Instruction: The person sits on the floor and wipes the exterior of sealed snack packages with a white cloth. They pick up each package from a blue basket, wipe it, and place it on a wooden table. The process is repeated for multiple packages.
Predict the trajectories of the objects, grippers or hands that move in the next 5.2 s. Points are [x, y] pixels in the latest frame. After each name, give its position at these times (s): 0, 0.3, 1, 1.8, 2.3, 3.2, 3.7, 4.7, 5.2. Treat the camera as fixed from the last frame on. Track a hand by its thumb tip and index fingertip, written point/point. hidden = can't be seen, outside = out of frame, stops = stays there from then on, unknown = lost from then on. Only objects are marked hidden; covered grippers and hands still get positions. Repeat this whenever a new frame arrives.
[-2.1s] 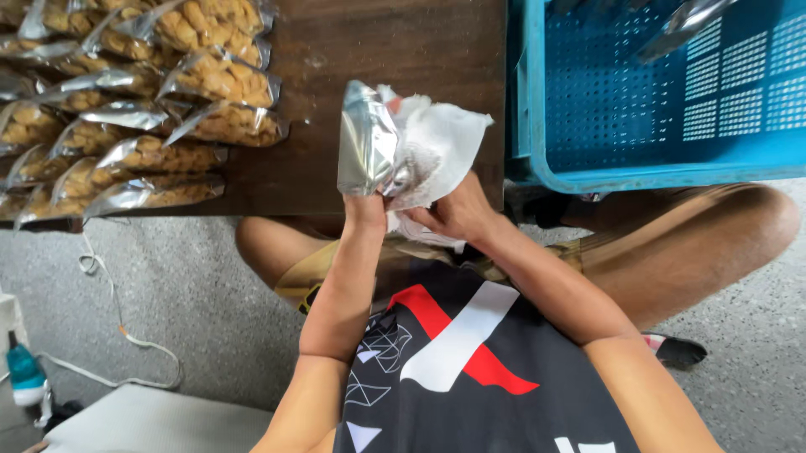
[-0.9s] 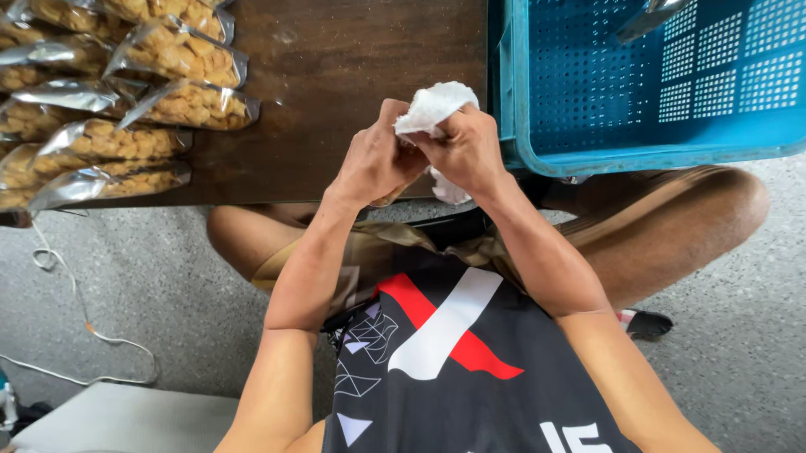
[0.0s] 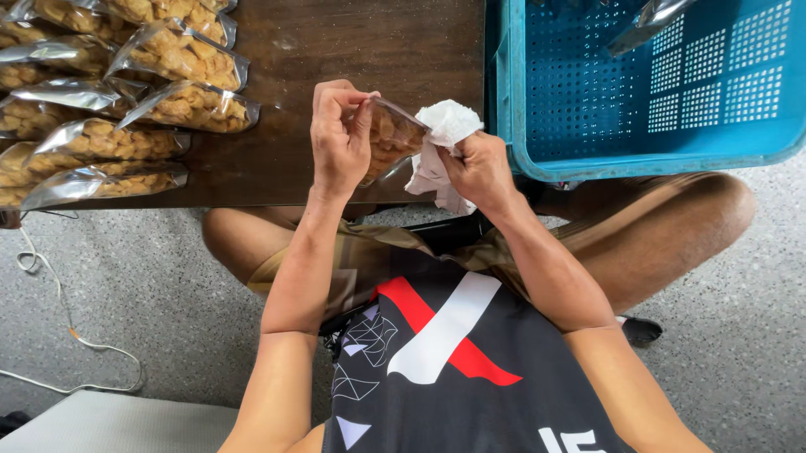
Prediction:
white cloth: [443, 141] [443, 137] [443, 132] [432, 119] [445, 116] [457, 119] [439, 128] [480, 126] [604, 122]
clear and foil snack pouch: [388, 141] [390, 135] [395, 132] [393, 170] [402, 145] [402, 155] [345, 168] hidden hidden
left hand: [375, 101]/[365, 99] [403, 125]/[388, 132] [396, 106]/[387, 122] [392, 118]/[394, 110] [402, 133]/[402, 126] [402, 152]/[399, 146] [300, 151]/[302, 150] [164, 161]/[146, 158] [590, 160]/[610, 163]
right hand: [438, 142]/[432, 127] [441, 152]/[433, 136] [433, 177]/[429, 159] [417, 158]/[410, 135] [418, 147]/[408, 134] [421, 155]/[411, 136] [432, 160]/[428, 139] [514, 122]/[488, 86] [537, 141]/[577, 79]

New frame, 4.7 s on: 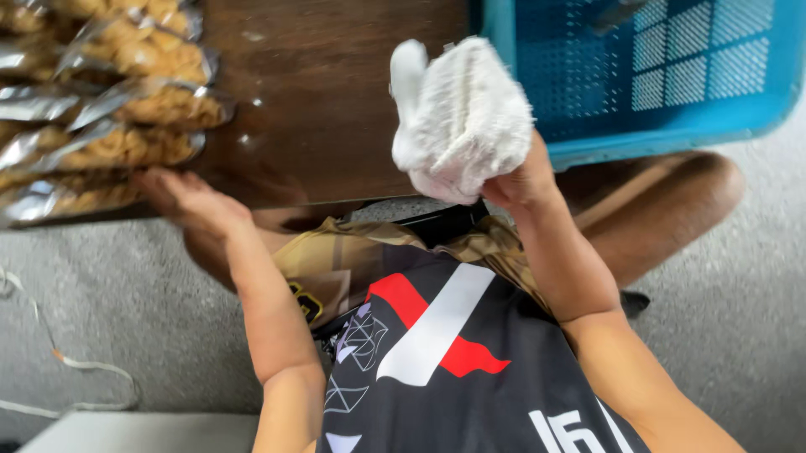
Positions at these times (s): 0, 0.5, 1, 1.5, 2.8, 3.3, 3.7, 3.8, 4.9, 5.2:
white cloth: [463, 122] [587, 111] [665, 86] [661, 76] [470, 105] [461, 105] [441, 198] [451, 193] [465, 142] [436, 137]
clear and foil snack pouch: [620, 13] [620, 13] [620, 13] hidden [416, 150] [395, 161] [377, 165] [384, 162] [410, 151] [407, 152]
left hand: [147, 176]/[129, 174] [575, 151]/[596, 152] outside unknown
right hand: [497, 117]/[469, 81] [521, 134]/[558, 69] [650, 63]/[657, 36] [641, 64]/[660, 26] [415, 161]/[428, 111] [418, 165]/[438, 103] [438, 206]/[424, 170] [443, 198]/[430, 162] [467, 152]/[454, 139] [445, 155]/[440, 139]

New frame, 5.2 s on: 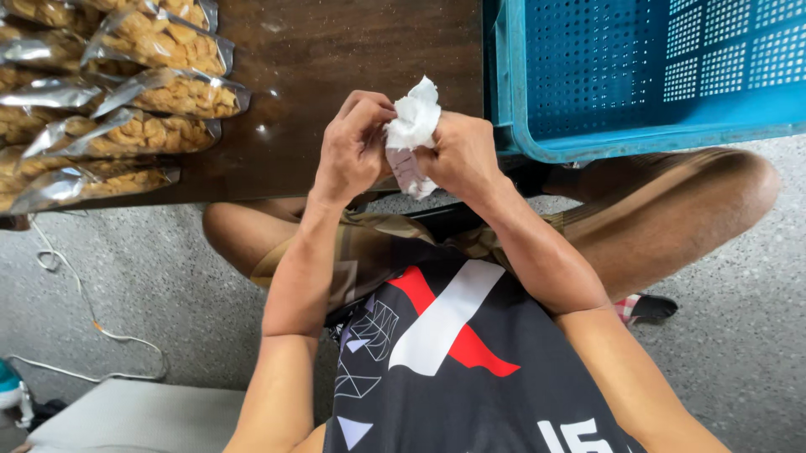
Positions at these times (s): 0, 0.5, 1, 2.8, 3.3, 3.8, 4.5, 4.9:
white cloth: [412, 132] [426, 130] [427, 142] [449, 119] [638, 75] [661, 30] [578, 16] [477, 51]
clear and foil snack pouch: [382, 148] [381, 131] [387, 137] hidden hidden hidden hidden hidden
clear and foil snack pouch: hidden hidden hidden hidden hidden outside outside [412, 40]
right hand: [422, 151]/[416, 134] [436, 150]/[417, 134] [424, 162]/[412, 139] [466, 107]/[447, 96] [649, 38]/outside outside [478, 50]/outside [415, 98]/[418, 35]

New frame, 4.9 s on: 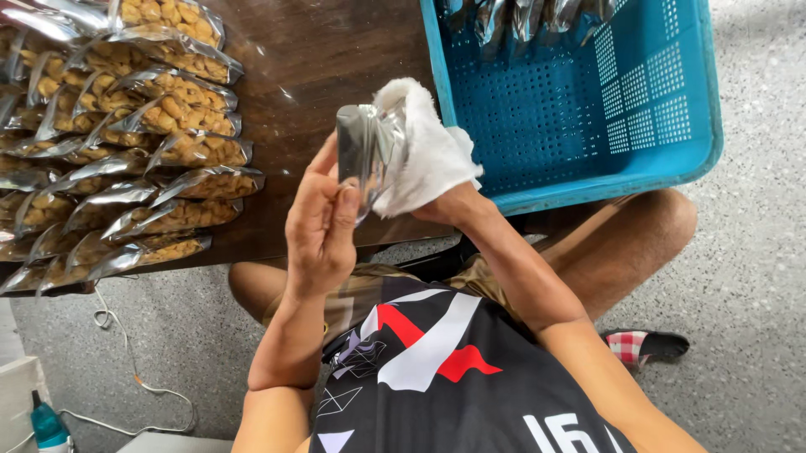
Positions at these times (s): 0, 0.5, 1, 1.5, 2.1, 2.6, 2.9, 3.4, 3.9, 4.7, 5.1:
white cloth: [424, 151] [400, 152] [418, 151] [433, 149] [390, 222] [367, 233] [394, 227] stops
clear and foil snack pouch: [368, 154] [351, 128] [355, 170] [360, 199] [291, 238] [324, 261] [331, 228] [338, 216] [340, 218] [319, 240] [312, 246]
left hand: [350, 189]/[354, 196] [360, 186]/[362, 176] [356, 209]/[352, 218] [346, 237]/[344, 245] [340, 236]/[302, 211] [364, 253]/[338, 226] [361, 237]/[336, 209] [353, 200]/[353, 202] [367, 208]/[363, 206] [360, 220]/[360, 213] [358, 222]/[355, 219]
right hand: [382, 187]/[379, 144] [374, 187]/[371, 148] [368, 196]/[367, 156] [383, 204]/[384, 167] [368, 235]/[363, 208] [366, 246]/[360, 221] [386, 225]/[382, 210] [385, 227]/[382, 212] [383, 238]/[383, 218] [386, 232]/[387, 215] [377, 228]/[379, 216]

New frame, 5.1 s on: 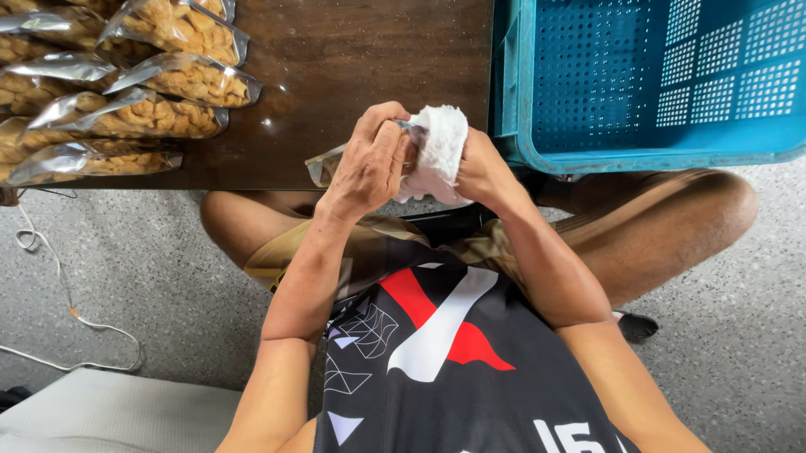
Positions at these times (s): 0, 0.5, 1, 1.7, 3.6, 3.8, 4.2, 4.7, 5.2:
white cloth: [436, 154] [436, 154] [431, 144] [431, 164] [669, 95] [661, 80] [584, 75] [482, 100] [461, 127]
clear and foil snack pouch: [363, 154] [362, 161] [372, 159] [370, 153] [157, 153] stops
clear and foil snack pouch: hidden hidden hidden hidden outside outside [533, 72] [421, 138] [395, 164]
left hand: [406, 137]/[403, 133] [404, 145]/[403, 138] [402, 145]/[400, 141] [345, 144]/[340, 144] outside outside [555, 111]/[534, 119] [398, 142]/[399, 160] [319, 160]/[338, 136]
right hand: [418, 151]/[418, 138] [417, 151]/[416, 134] [419, 150]/[416, 143] [413, 164]/[411, 154] [679, 77]/[683, 62] [649, 69]/[656, 53] [488, 97]/[518, 37] [431, 135]/[452, 76] [424, 170]/[427, 115]

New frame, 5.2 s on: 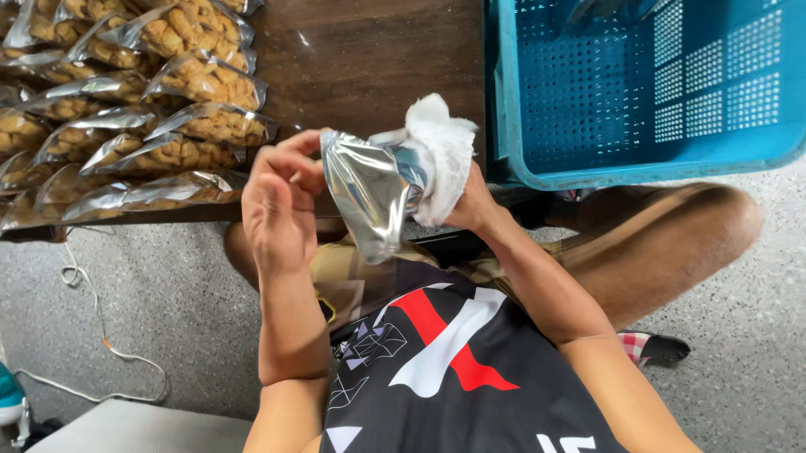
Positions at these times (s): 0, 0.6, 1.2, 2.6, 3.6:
white cloth: [440, 154] [411, 153] [445, 175] [444, 172] [449, 179]
clear and foil snack pouch: [371, 189] [370, 184] [389, 164] [402, 165] [413, 175]
left hand: [288, 187]/[310, 167] [398, 182]/[376, 148] [415, 182]/[392, 156] [396, 141]/[398, 144] [430, 167]/[405, 167]
right hand: [408, 194]/[409, 144] [404, 189]/[400, 159] [430, 176]/[430, 163] [441, 187]/[435, 174] [456, 185]/[447, 172]

